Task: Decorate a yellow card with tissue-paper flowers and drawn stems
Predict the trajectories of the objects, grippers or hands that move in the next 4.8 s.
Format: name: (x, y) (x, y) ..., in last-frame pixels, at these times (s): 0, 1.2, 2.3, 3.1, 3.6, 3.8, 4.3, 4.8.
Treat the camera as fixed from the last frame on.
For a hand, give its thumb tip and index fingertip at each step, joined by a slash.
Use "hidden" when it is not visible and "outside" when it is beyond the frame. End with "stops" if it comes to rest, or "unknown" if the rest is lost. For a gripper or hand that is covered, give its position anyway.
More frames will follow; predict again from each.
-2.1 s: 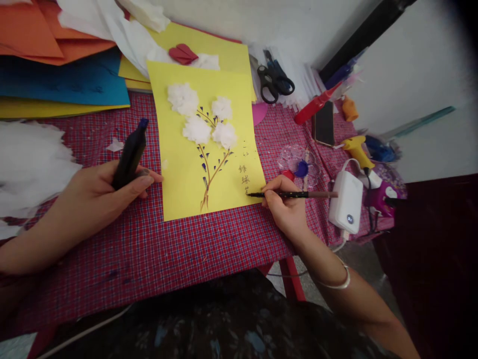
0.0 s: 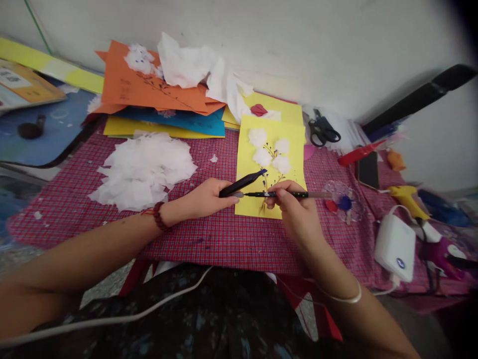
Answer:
thin black and brown brush pen: (290, 194) (276, 194) (279, 193) (385, 199) (393, 188) hidden hidden hidden
thick black marker: (242, 183) (241, 181) (240, 190) (227, 173) (229, 173) (227, 175) (220, 168) (285, 235)
left hand: (240, 201)/(240, 201) (243, 199)/(231, 207) (245, 202)/(233, 209) (246, 190)/(227, 197) (243, 189)/(231, 196) (240, 190)/(231, 196) (234, 180)/(232, 182) (288, 276)/(278, 276)
right hand: (277, 189)/(272, 191) (270, 191)/(266, 192) (274, 187)/(270, 192) (382, 196)/(367, 201) (388, 187)/(394, 187) (423, 190)/(420, 193) (399, 227)/(388, 215) (278, 259)/(258, 231)

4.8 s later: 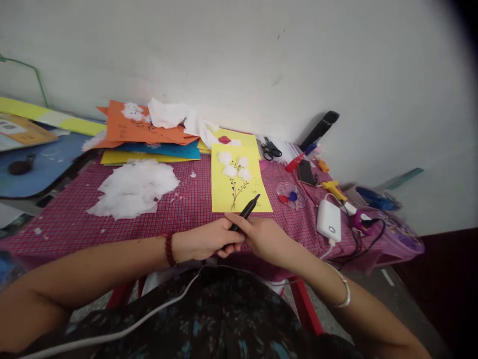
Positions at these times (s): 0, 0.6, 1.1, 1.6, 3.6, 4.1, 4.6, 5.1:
yellow card with tissue flowers: (238, 177) (238, 177) (243, 178) (243, 176) (149, 107) stops
thick black marker: (245, 213) (280, 211) (279, 212) (288, 213) (259, 178) (254, 180) (256, 180) (258, 178)
large crumpled white tissue: (197, 124) (197, 124) (197, 124) (197, 124) (197, 124) (208, 119) (205, 132) (203, 122)
small folded white tissue: (235, 143) (235, 143) (235, 143) (235, 143) (235, 143) (235, 143) (227, 158) (228, 165)
left hand: (248, 237)/(242, 240) (215, 167)/(216, 169) (221, 166)/(220, 168) (233, 171)/(236, 169) (204, 122)/(203, 125) (220, 141)/(219, 134) (200, 148)/(204, 147) (213, 149)/(212, 154)
right hand: (244, 233)/(228, 217) (276, 218)/(272, 208) (276, 221)/(270, 210) (279, 219)/(278, 208) (250, 182)/(251, 175) (247, 187)/(246, 178) (248, 183)/(248, 181) (246, 180)/(248, 176)

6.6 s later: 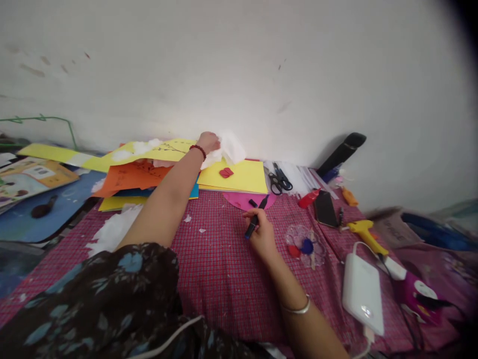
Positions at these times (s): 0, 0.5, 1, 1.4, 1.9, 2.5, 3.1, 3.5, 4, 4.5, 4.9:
thick black marker: (255, 218) (253, 222) (246, 225) (240, 228) (242, 227) (227, 212) (229, 215) (232, 214) (244, 226) (242, 231) (238, 230)
small black marker cap: (252, 202) (252, 202) (252, 202) (252, 202) (252, 202) (252, 202) (252, 202) (266, 205) (269, 214) (261, 222) (257, 223)

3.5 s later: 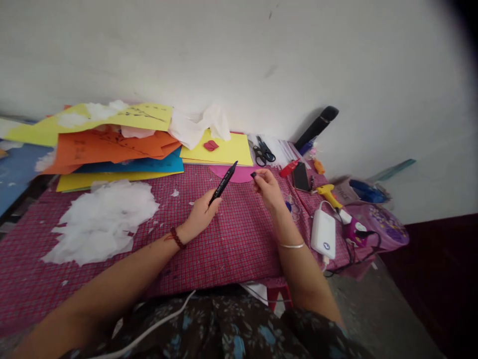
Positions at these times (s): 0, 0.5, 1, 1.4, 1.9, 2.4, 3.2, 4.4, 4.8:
thick black marker: (223, 184) (234, 195) (233, 200) (230, 199) (231, 203) (232, 199) (325, 176) hidden hidden
small black marker cap: (254, 175) (258, 181) (251, 190) (246, 191) (246, 195) (248, 187) hidden hidden hidden
left hand: (221, 199)/(222, 199) (227, 207)/(230, 198) (228, 207)/(231, 201) (227, 206)/(229, 198) (228, 210)/(232, 199) (229, 207)/(231, 195) (231, 223)/(234, 222) (220, 247)/(229, 229) (76, 261)/(49, 212)
right hand: (253, 176)/(253, 174) (263, 177)/(261, 180) (255, 183)/(250, 189) (251, 183)/(247, 190) (247, 186)/(247, 194) unknown

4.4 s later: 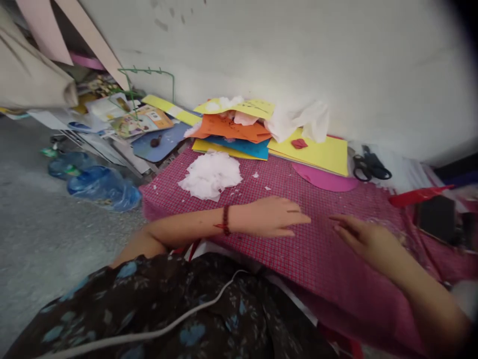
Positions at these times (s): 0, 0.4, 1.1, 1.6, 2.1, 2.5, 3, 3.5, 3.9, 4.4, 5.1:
plain yellow paper sheets: (311, 151) (311, 151) (311, 151) (311, 151) (311, 151) (312, 146) (311, 143) (318, 161) (312, 161) stops
red paper petal cutouts: (299, 144) (299, 144) (299, 144) (299, 144) (299, 144) (299, 144) (299, 144) (297, 155) stops
left hand: (292, 232)/(306, 222) (190, 192)/(189, 157) (207, 173)/(218, 160) (332, 170)/(336, 161) (343, 176)/(345, 161) (338, 174)/(337, 158) (338, 143)/(331, 149) (333, 194)/(331, 187) (332, 195)/(329, 188) (331, 181)/(321, 187) (323, 190)/(322, 190)
right hand: (337, 228)/(328, 221) (290, 217)/(282, 213) (289, 210)/(281, 207) (290, 210)/(281, 206) (289, 209)/(281, 208) (289, 209)/(281, 207) (301, 198)/(295, 196) (352, 184)/(344, 184) (341, 185)/(339, 185) (335, 188)/(337, 186) (339, 182)/(336, 186)

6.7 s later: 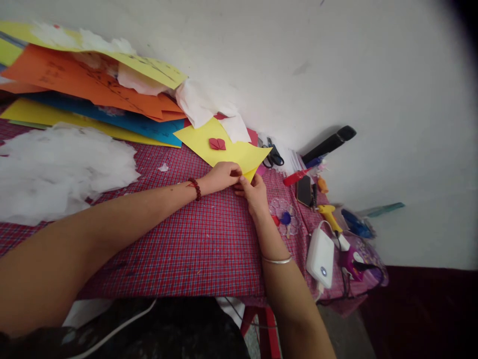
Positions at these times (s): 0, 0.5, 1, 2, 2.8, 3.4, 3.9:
right hand: (240, 176)/(245, 174) (240, 176)/(244, 175) (239, 176)/(245, 176) (247, 174)/(247, 174) (247, 179)/(247, 175) (247, 178)/(248, 177) (251, 171)/(247, 176)

